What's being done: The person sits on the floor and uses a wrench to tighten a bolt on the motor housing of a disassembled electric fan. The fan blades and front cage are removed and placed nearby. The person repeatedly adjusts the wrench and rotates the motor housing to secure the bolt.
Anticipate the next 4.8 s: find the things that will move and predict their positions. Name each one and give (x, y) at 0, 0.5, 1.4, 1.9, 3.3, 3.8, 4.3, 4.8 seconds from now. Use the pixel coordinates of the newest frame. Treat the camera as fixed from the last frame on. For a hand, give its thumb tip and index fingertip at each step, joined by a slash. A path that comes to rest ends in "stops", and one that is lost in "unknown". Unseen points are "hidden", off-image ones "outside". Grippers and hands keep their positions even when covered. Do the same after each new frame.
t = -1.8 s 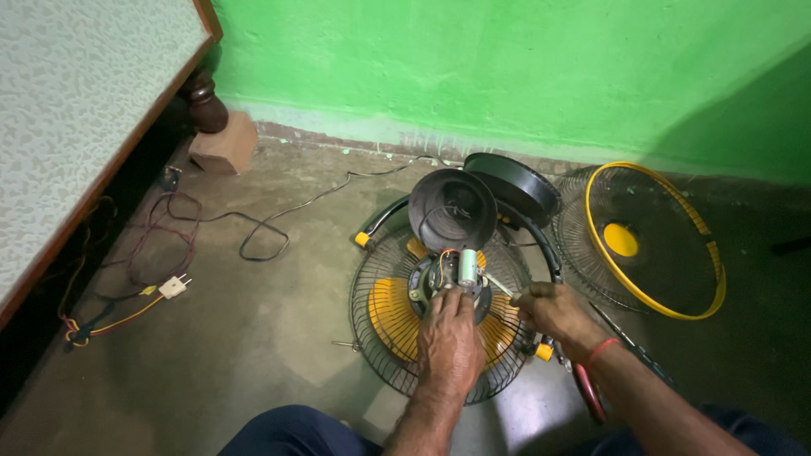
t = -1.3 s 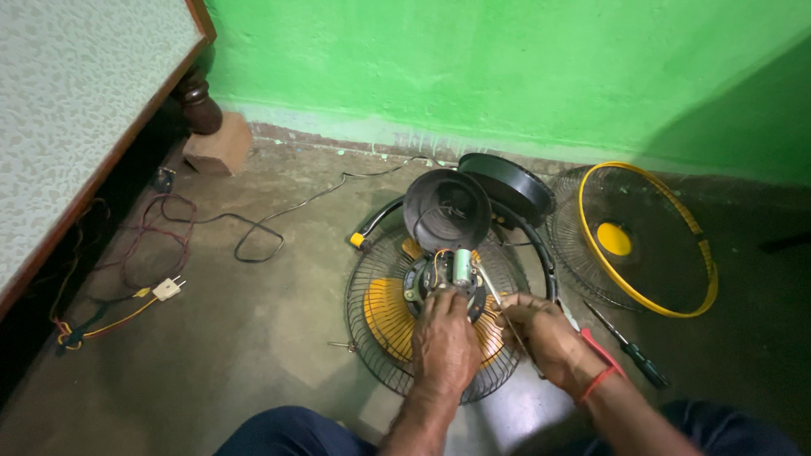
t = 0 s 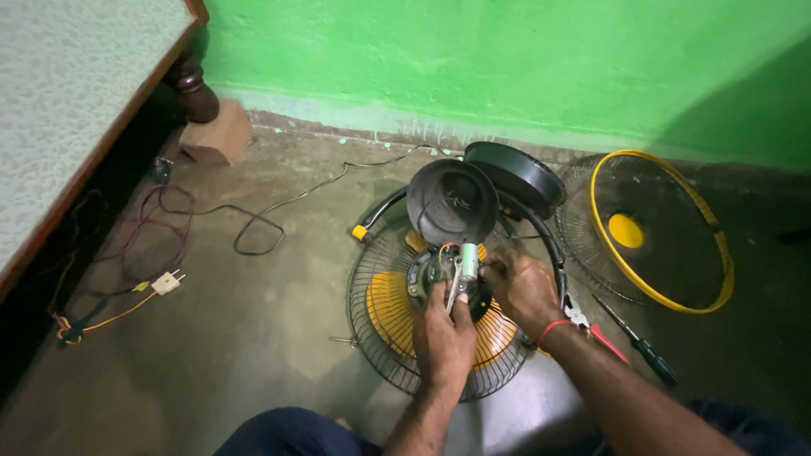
left hand: (462, 298)/(455, 290) (470, 301)/(454, 273) stops

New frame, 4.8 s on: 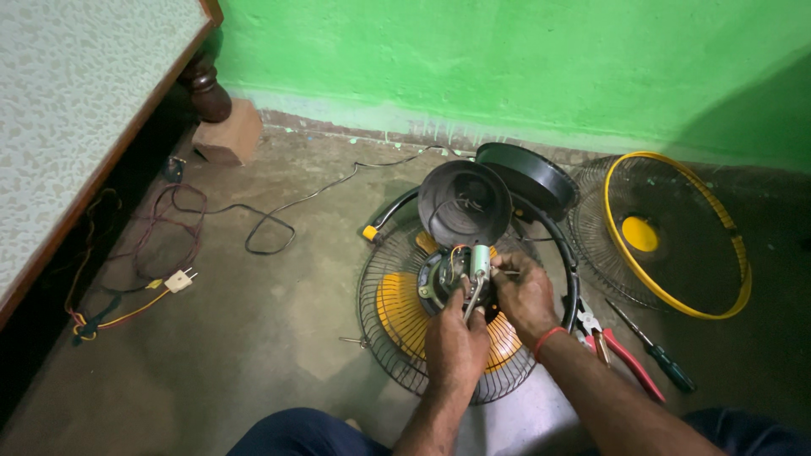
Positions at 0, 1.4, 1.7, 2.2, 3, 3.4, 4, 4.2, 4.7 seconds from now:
right hand: (495, 271)/(493, 266) (497, 274)/(492, 264) (503, 276)/(501, 269) (500, 278)/(491, 263) (504, 279)/(499, 260) (501, 284)/(496, 264) (502, 282)/(500, 266) (500, 289)/(495, 262) (498, 288)/(494, 260)

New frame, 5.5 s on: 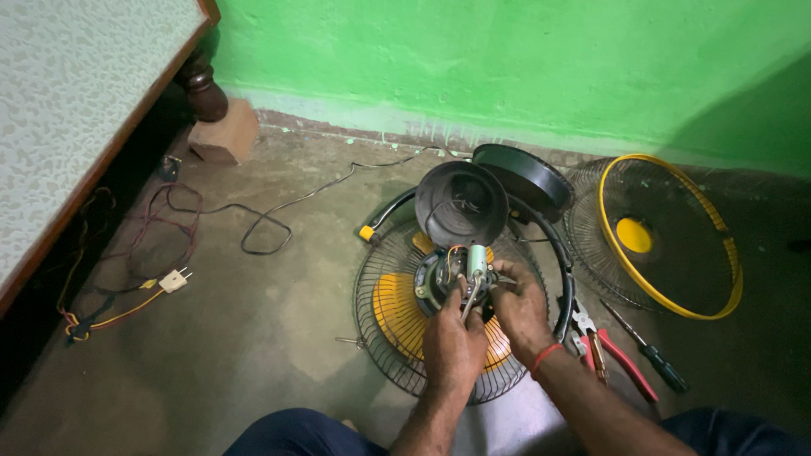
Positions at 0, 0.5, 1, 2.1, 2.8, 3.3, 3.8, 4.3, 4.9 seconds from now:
silver ring wrench: (470, 299) (471, 299) (471, 299) (471, 300) (471, 300) (471, 300) (471, 301) (471, 303) (499, 319)
long thin metal bolt: (506, 280) (504, 283) (505, 281) (503, 276) (504, 276) (504, 277) (504, 278) (519, 279) (580, 326)
left hand: (480, 314)/(463, 282) (478, 312)/(464, 283) (479, 313)/(463, 280) (479, 312)/(462, 280) (479, 312)/(465, 288) (479, 313)/(463, 285) (480, 313)/(463, 281) (480, 316)/(463, 283) (497, 330)/(490, 303)
right hand: (491, 288)/(494, 265) (489, 291)/(487, 261) (490, 292)/(490, 267) (492, 274)/(491, 263) (489, 274)/(488, 268) (491, 274)/(489, 262) (489, 276)/(488, 266) (507, 276)/(507, 273) (563, 325)/(560, 321)

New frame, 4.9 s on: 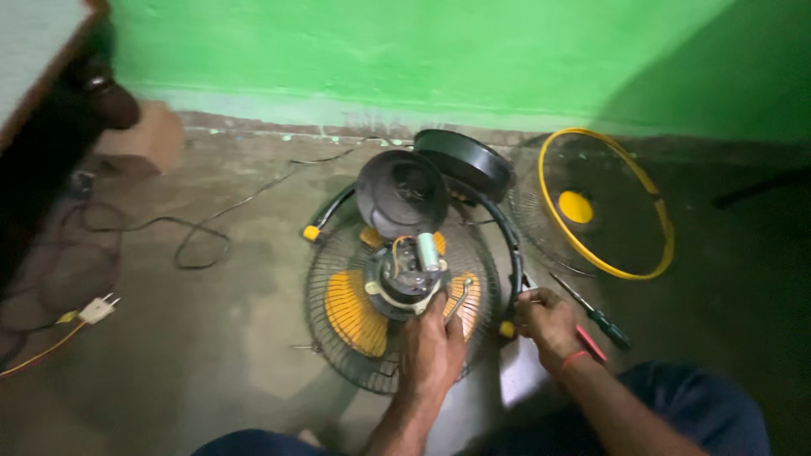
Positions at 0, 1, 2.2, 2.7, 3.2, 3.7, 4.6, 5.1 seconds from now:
silver ring wrench: (456, 305) (475, 332) (457, 308) (446, 303) (448, 306) (473, 314) (490, 316) (477, 313)
left hand: (455, 317)/(447, 290) (477, 342)/(468, 317) (460, 307)/(463, 309) (446, 299)/(457, 294) (450, 304)/(467, 301) (476, 323)/(464, 310) (482, 333)/(472, 310) (481, 329)/(470, 307)
right hand: (520, 303)/(517, 299) (526, 333)/(524, 326) (469, 350)/(464, 339) (451, 368)/(445, 357) (452, 359)/(448, 337) (465, 342)/(462, 341) (480, 335)/(477, 340) (472, 339)/(466, 340)

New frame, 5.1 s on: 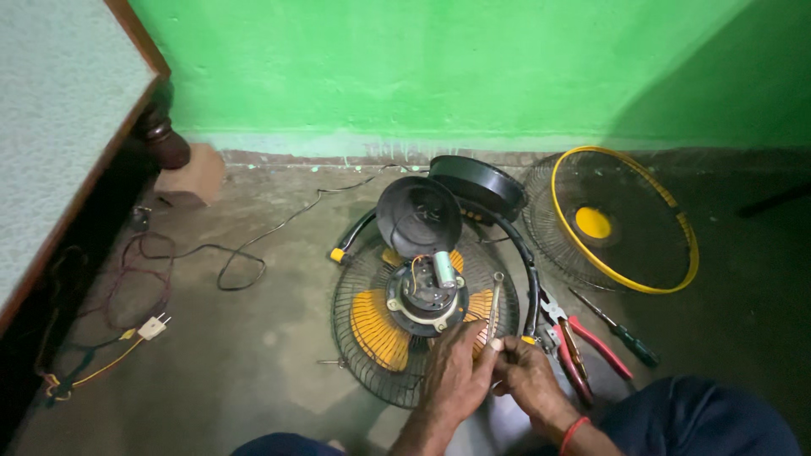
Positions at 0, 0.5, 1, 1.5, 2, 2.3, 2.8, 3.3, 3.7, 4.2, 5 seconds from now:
silver ring wrench: (492, 327) (493, 326) (493, 331) (492, 322) (481, 288) (476, 268) (469, 263) (470, 273) (472, 276) (471, 286) (470, 286)
left hand: (494, 342)/(483, 321) (489, 340)/(479, 322) (472, 331)/(468, 318) (412, 302)/(397, 285) (402, 291)/(404, 284) (401, 293)/(403, 287) (403, 294)/(403, 285) (407, 290)/(400, 277) (404, 291)/(400, 276) (442, 312)/(398, 263) (447, 310)/(400, 262)
right hand: (488, 353)/(483, 354) (489, 355)/(484, 356) (487, 357)/(486, 364) (486, 344)/(484, 343) (467, 314)/(474, 310) (462, 288)/(461, 278) (456, 279)/(455, 270) (457, 287)/(456, 279) (459, 291)/(456, 280) (460, 302)/(456, 289) (461, 302)/(454, 288)

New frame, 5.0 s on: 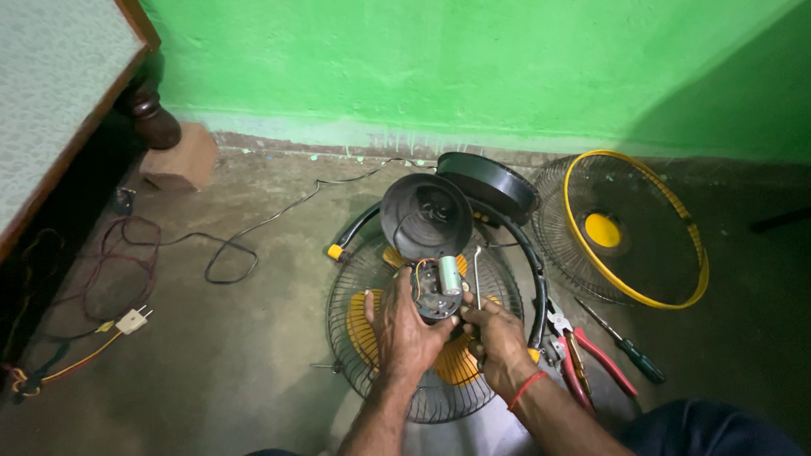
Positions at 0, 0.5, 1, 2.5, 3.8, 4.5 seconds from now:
silver ring wrench: (479, 296) (485, 278) (473, 271) (486, 320) (484, 323) (488, 329)
left hand: (455, 323)/(407, 267) (458, 319)/(406, 263) (447, 306)/(414, 265) (448, 326)/(403, 268) (437, 338)/(398, 293) (437, 339)/(397, 294)
right hand: (469, 313)/(462, 297) (476, 296)/(472, 286) (460, 289)/(460, 273) (482, 335)/(475, 328) (491, 342)/(489, 321) (494, 340)/(489, 335)

